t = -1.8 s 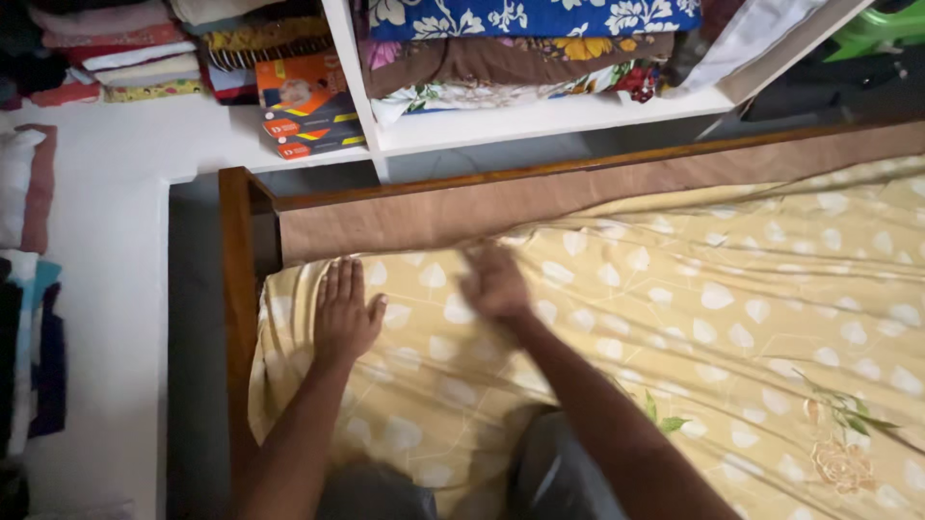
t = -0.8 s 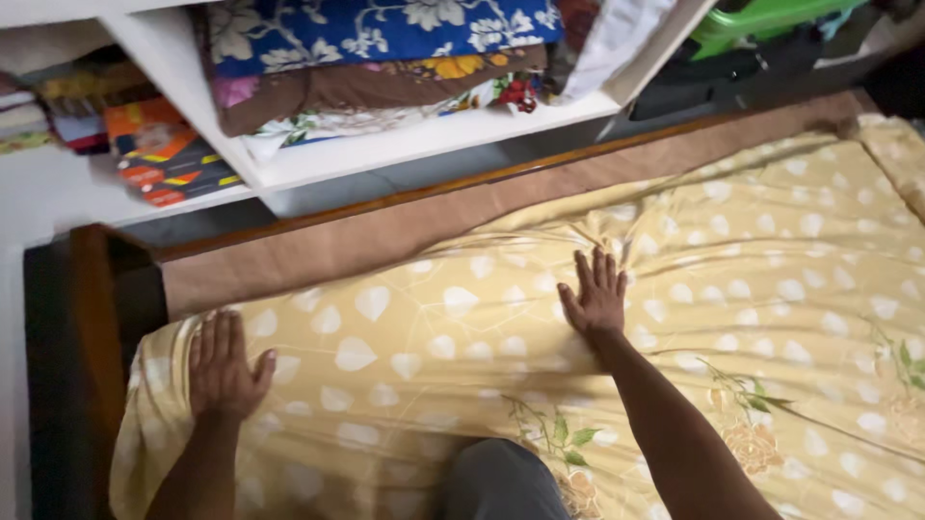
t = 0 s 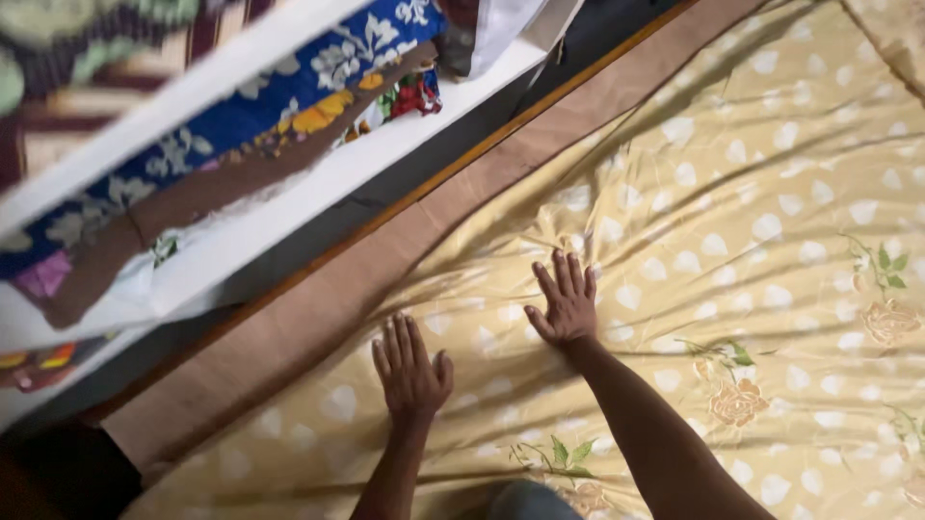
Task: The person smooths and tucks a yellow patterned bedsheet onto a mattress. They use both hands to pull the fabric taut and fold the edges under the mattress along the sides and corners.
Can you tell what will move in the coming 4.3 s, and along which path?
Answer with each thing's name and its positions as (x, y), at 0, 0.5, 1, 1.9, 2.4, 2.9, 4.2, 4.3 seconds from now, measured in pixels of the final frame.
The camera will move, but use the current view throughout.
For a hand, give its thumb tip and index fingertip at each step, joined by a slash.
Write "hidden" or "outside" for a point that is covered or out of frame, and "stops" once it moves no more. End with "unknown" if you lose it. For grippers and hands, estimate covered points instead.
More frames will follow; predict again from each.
yellow leaf-patterned bedsheet: (622, 318) (576, 369) (560, 389) (508, 339) (510, 337) (507, 369) (425, 344) (430, 347)
left hand: (444, 350)/(408, 316) (395, 466)/(354, 434) (396, 423)/(363, 382) (348, 312)/(312, 286) (380, 264)/(372, 274) (391, 316)/(371, 313) (98, 399)/(38, 379) (93, 401)/(31, 378)
right hand: (526, 306)/(538, 261) (481, 409)/(491, 362) (490, 386)/(508, 340) (462, 287)/(472, 245) (450, 274)/(460, 236) (438, 274)/(450, 265) (454, 213)/(473, 204) (456, 223)/(475, 210)

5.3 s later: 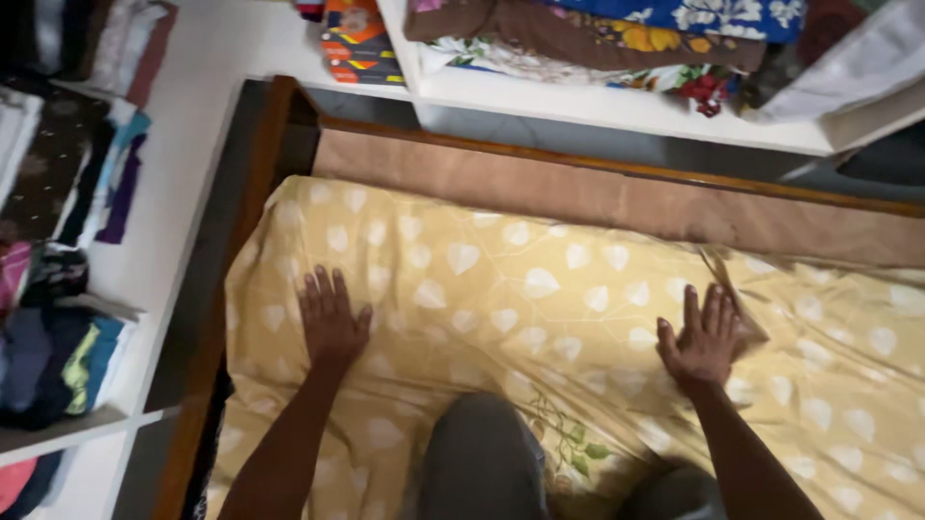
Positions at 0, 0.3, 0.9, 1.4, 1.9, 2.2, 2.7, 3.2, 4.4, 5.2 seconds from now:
yellow leaf-patterned bedsheet: (564, 354) (552, 349) (525, 352) (466, 344) (468, 342) (465, 336) (462, 337) (429, 342) (430, 330) (458, 316)
left hand: (370, 309)/(335, 272) (359, 318)/(317, 284) (312, 348)/(260, 321) (233, 323)/(220, 310) (323, 200)/(304, 178) (283, 226)/(259, 213) (259, 273)/(227, 248) (275, 315)/(222, 286) (286, 344)/(239, 305) (260, 334)/(214, 297)
right hand: (662, 322)/(695, 285) (665, 339)/(698, 301) (666, 334)/(700, 294) (650, 351)/(689, 314) (652, 354)/(694, 317) (652, 353)/(693, 316) (643, 342)/(682, 302) (328, 225)/(319, 187) (308, 171)/(319, 170) (281, 173)/(293, 175)

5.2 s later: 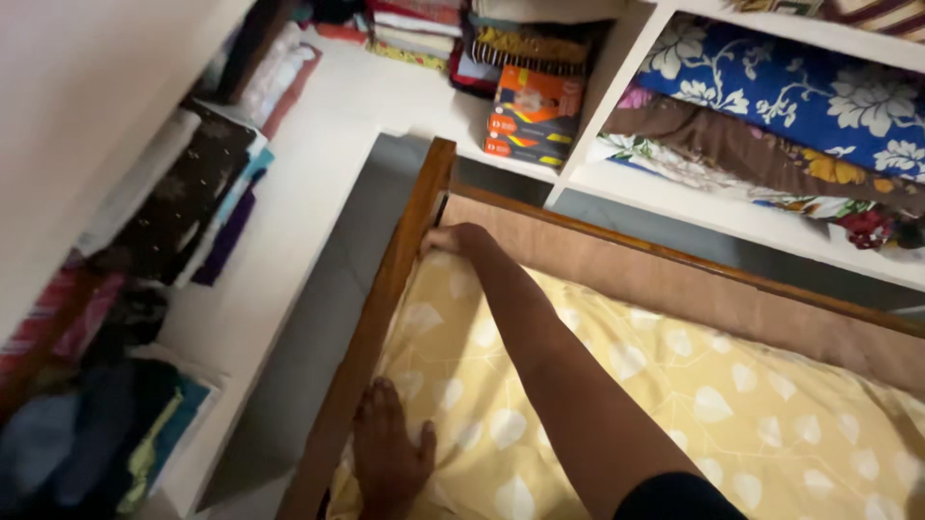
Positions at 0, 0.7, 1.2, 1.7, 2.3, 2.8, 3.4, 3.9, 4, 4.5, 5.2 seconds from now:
yellow leaf-patterned bedsheet: (622, 404) (590, 411) (647, 424) (756, 458) (753, 441) (737, 418) (709, 438) (838, 484) (847, 485) (886, 475) (834, 444)
left hand: (426, 419)/(385, 380) (421, 421)/(383, 383) (438, 430)/(398, 388) (453, 440)/(411, 404) (509, 391)/(474, 353) (619, 298)/(610, 271) (611, 303)/(588, 301) (671, 431)/(650, 371) (668, 421)/(650, 365) (746, 408)/(734, 351) (794, 498)/(801, 436)
right hand: (421, 251)/(424, 251) (409, 298)/(408, 267) (405, 379)/(401, 362) (563, 328)/(580, 288) (570, 369)/(580, 323) (677, 281)/(677, 285) (690, 314)/(684, 310) (747, 373)/(757, 334) (778, 368)/(787, 332) outside (895, 437)/(924, 395)

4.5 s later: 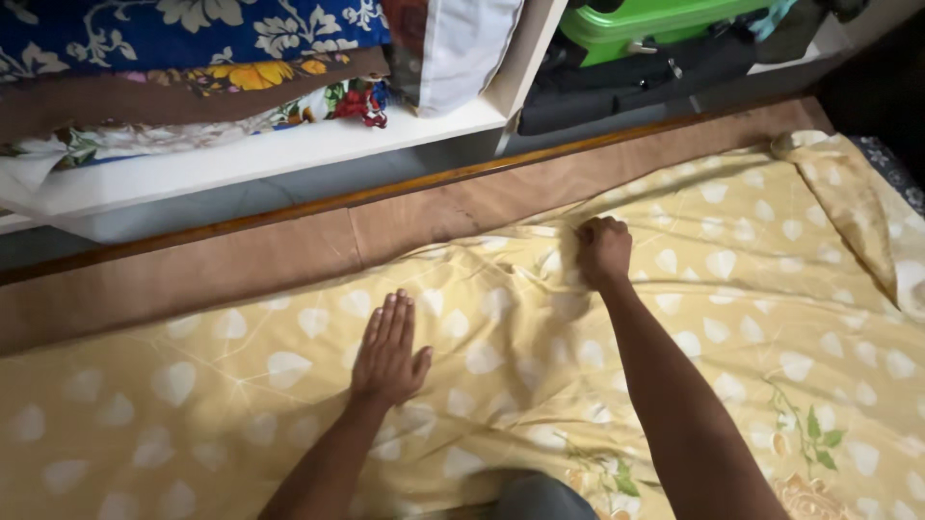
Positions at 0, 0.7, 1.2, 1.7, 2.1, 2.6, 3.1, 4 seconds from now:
yellow leaf-patterned bedsheet: (549, 354) (501, 350) (469, 355) (449, 370) (440, 382) (432, 386) (402, 377) (650, 392)
left hand: (430, 349)/(407, 300) (475, 414)/(475, 356) (482, 428)/(471, 376) (358, 335)/(294, 312) (310, 305)/(277, 281) (291, 326)/(250, 296) (163, 416)/(96, 399) (482, 348)/(462, 303)
right hand: (582, 231)/(584, 228) (545, 323)/(558, 279) (502, 328)/(521, 273) (477, 274)/(502, 233) (438, 271)/(440, 250) (500, 244)/(514, 228) (508, 287)/(522, 242) (608, 311)/(629, 277)

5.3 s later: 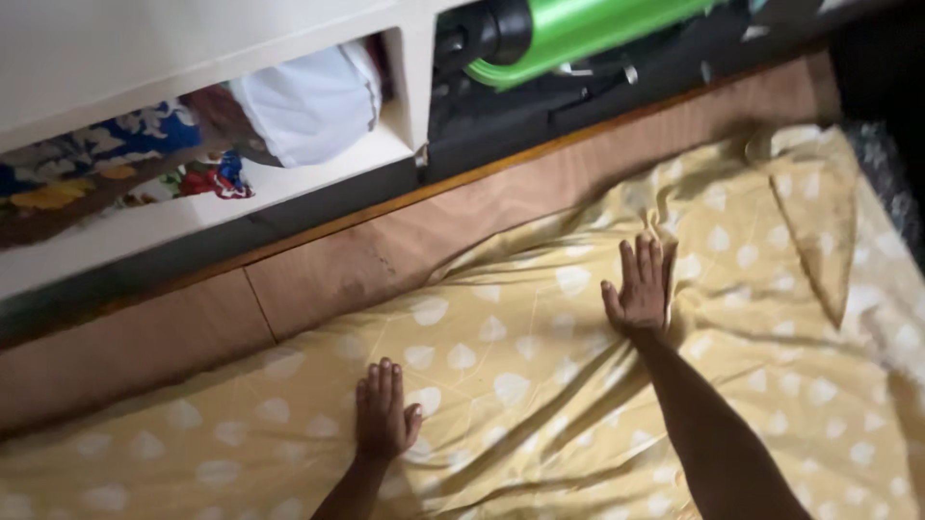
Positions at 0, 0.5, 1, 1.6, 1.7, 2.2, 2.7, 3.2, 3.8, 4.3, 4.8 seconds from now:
yellow leaf-patterned bedsheet: (564, 376) (480, 390) (469, 375) (444, 359) (429, 363) (409, 340) (480, 318) (595, 329) (636, 308) (635, 302) (608, 317)
left hand: (414, 409)/(391, 369) (375, 394)/(354, 349) (428, 344)/(377, 316) (417, 353)/(363, 321) (414, 353)/(361, 320) (415, 205)/(390, 188) (377, 202)/(353, 181) (520, 250)/(495, 208) (529, 254)/(505, 212) (526, 250)/(507, 206) (516, 249)/(497, 204)
right hand: (605, 284)/(627, 245) (587, 296)/(617, 257) (625, 259)/(647, 238) (515, 202)/(526, 203) (520, 204)/(532, 209) (536, 192)/(554, 201) (545, 172)/(557, 169) (556, 179)/(568, 169) (818, 217)/(842, 198) (696, 198)/(700, 168) (756, 184)/(779, 147)

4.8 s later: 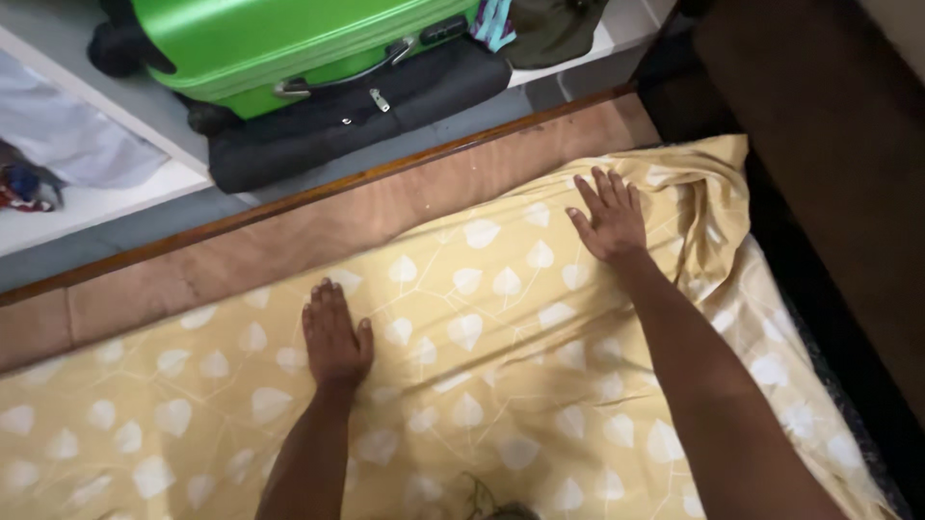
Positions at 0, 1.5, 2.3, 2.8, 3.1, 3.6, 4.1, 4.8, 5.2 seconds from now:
yellow leaf-patterned bedsheet: (470, 368) (446, 406) (480, 385) (470, 406) (436, 408) (408, 416) (420, 410) (446, 399) (441, 396)
left hand: (366, 323)/(334, 286) (436, 449)/(419, 399) (431, 469)/(414, 415) (433, 433)/(416, 396) (489, 345)/(455, 306) (487, 349)/(452, 311) (487, 356)/(452, 317) stops
right hand: (572, 213)/(581, 177) (495, 329)/(508, 282) (472, 348)/(484, 297) (476, 351)/(488, 300) (554, 303)/(554, 268) (579, 230)/(577, 217) (649, 210)/(646, 193) (601, 252)/(605, 228) (617, 197)/(629, 191)

